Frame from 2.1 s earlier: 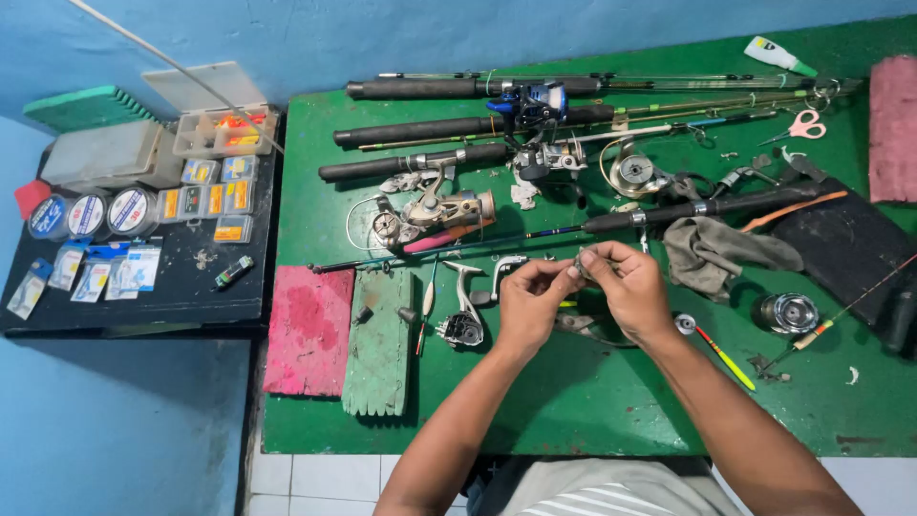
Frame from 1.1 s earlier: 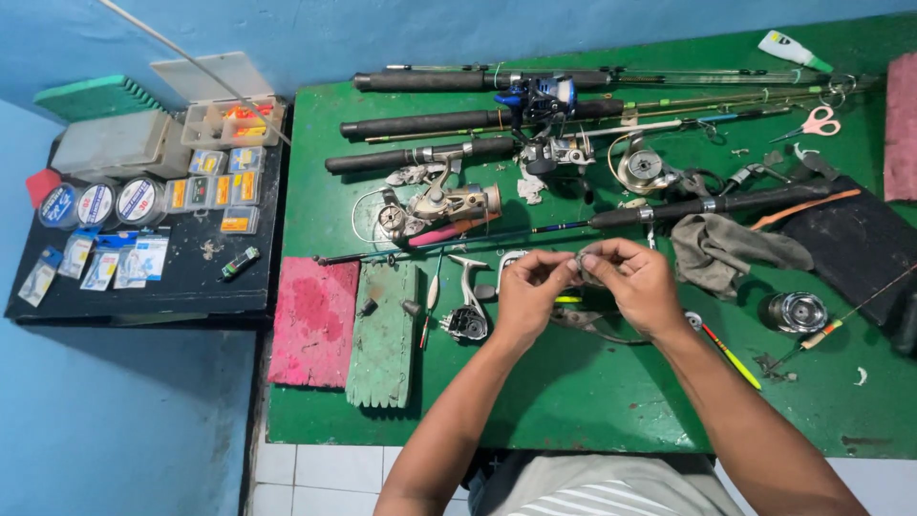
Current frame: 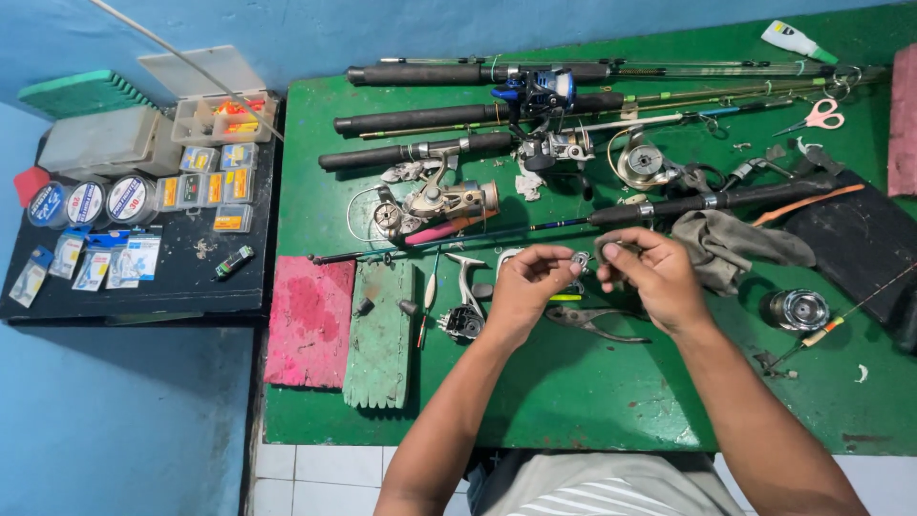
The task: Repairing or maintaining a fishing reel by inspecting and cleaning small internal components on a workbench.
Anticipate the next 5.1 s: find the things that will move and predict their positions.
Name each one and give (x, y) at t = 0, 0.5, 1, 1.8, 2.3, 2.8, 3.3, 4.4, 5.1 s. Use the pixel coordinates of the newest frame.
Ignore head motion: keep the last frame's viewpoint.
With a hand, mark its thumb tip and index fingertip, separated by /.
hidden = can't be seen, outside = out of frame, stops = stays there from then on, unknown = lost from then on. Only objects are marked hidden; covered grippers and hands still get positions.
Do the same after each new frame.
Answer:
left hand: (583, 270)/(572, 253) (570, 261)/(568, 248) (566, 257)/(561, 232) (577, 262)/(569, 245) (584, 268)/(579, 255) (582, 266)/(576, 255) (573, 261)/(570, 252) (583, 265)/(581, 256) (592, 271)/(587, 260)
right hand: (607, 249)/(601, 239) (594, 258)/(587, 249) (603, 251)/(597, 241) (592, 257)/(589, 245) (597, 252)/(594, 248) (593, 257)/(589, 248) (584, 260)/(582, 249) (585, 258)/(585, 252) (592, 255)/(590, 255)

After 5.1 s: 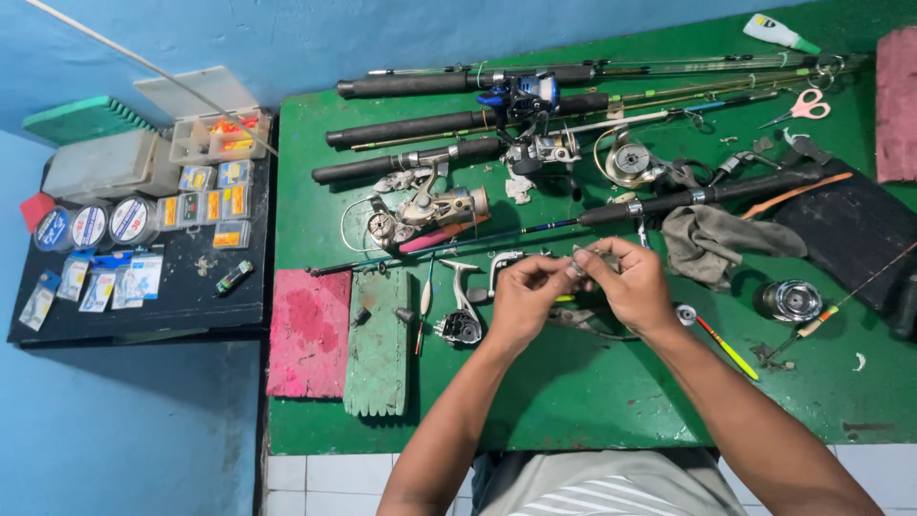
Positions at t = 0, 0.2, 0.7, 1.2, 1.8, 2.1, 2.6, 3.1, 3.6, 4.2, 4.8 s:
small round silver gear: (575, 268) (570, 265) (569, 260) (566, 257) (568, 258) (566, 255) (561, 253) (566, 256) stops
left hand: (581, 270)/(576, 259) (571, 266)/(566, 255) (565, 263)/(562, 249) (558, 259)/(559, 247) (561, 261)/(560, 249) (556, 259)/(556, 248) (553, 257)/(554, 246) (557, 259)/(556, 249) (559, 261)/(556, 251) (572, 267)/(564, 251) (569, 267)/(561, 244)

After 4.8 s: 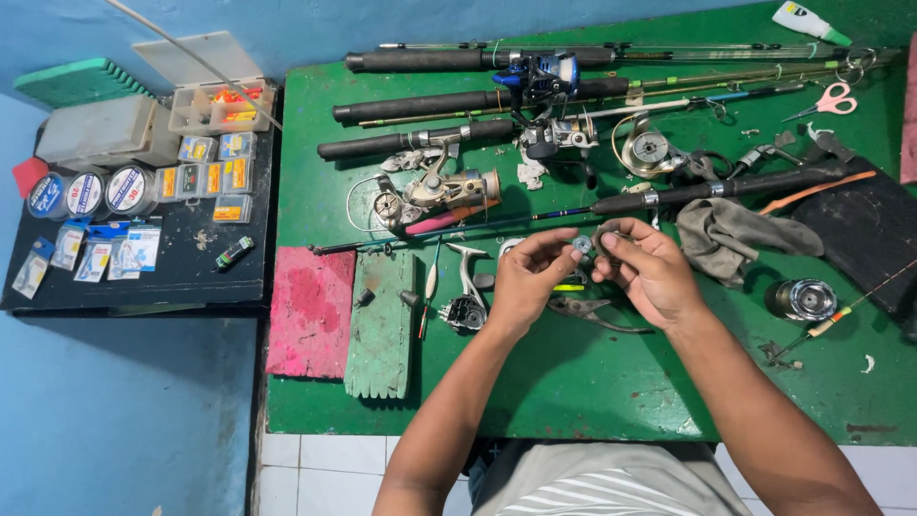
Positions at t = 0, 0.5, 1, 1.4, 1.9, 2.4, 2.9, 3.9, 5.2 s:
right hand: (605, 238)/(600, 227) (607, 235)/(602, 227) (608, 237)/(601, 229) (595, 244)/(594, 233) (595, 255)/(589, 240) (600, 245)/(598, 242) (589, 252)/(586, 239) (604, 237)/(594, 231) (590, 248)/(590, 236)

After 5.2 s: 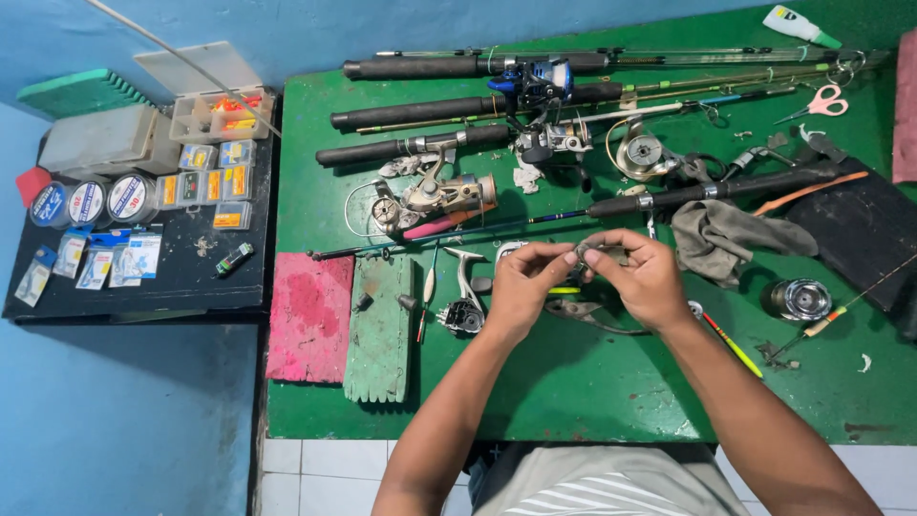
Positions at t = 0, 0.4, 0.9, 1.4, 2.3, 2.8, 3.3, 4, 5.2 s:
left hand: (579, 257)/(572, 245) (589, 263)/(581, 251) (580, 257)/(573, 246) (586, 287)/(561, 226) (581, 259)/(576, 247) (583, 264)/(578, 252) (574, 259)/(573, 242) (566, 254)/(560, 243) (585, 263)/(580, 244)

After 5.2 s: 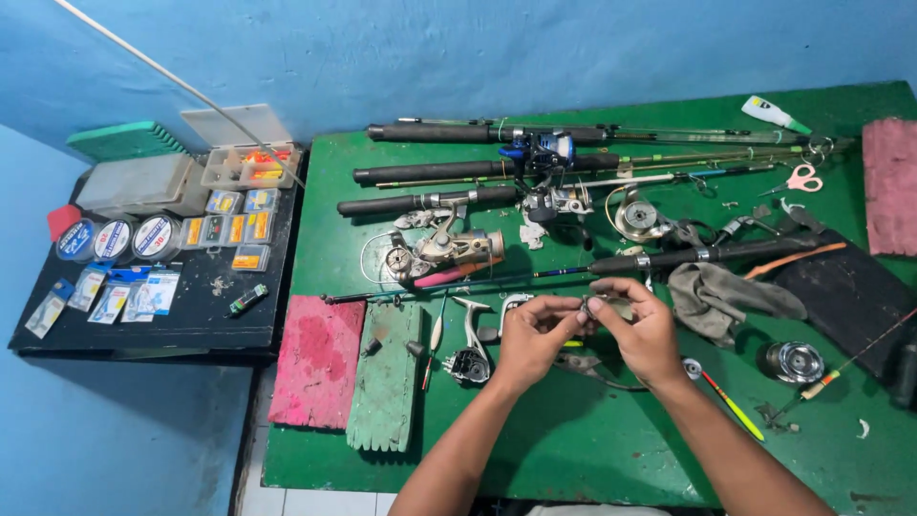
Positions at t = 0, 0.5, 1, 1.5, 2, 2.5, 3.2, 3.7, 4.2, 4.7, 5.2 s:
small gray cleaning cloth: (610, 305) (607, 306) (604, 306) (602, 306) (600, 305) (594, 305) (600, 307) (602, 315) (603, 313) (599, 316) (594, 316)
left hand: (588, 318)/(583, 300) (587, 312)/(582, 298) (586, 312)/(580, 297) (573, 306)/(566, 291) (576, 307)/(569, 292) (580, 309)/(576, 295) (584, 313)/(581, 299) (583, 312)/(580, 298) (589, 313)/(584, 301) (591, 315)/(585, 303) (582, 311)/(577, 299)

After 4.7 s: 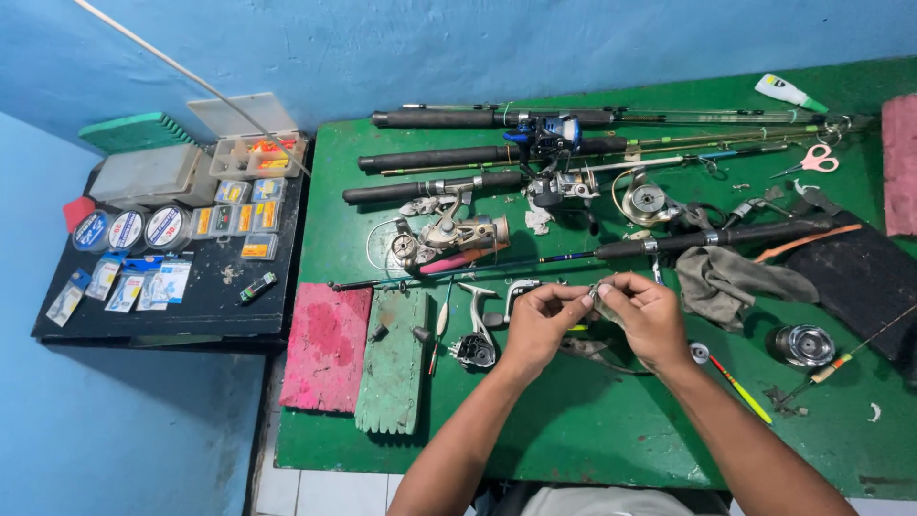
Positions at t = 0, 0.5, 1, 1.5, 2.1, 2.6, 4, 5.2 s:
small gray cleaning cloth: (608, 301) (603, 301) (615, 288) (612, 291) (609, 295) (609, 296) (617, 284) (613, 294)
left hand: (599, 299)/(594, 287) (590, 296)/(586, 284) (580, 290)/(576, 274) (589, 295)/(582, 280) (597, 297)/(590, 283) (595, 296)/(588, 283) (585, 298)/(581, 279) (592, 295)/(591, 277)

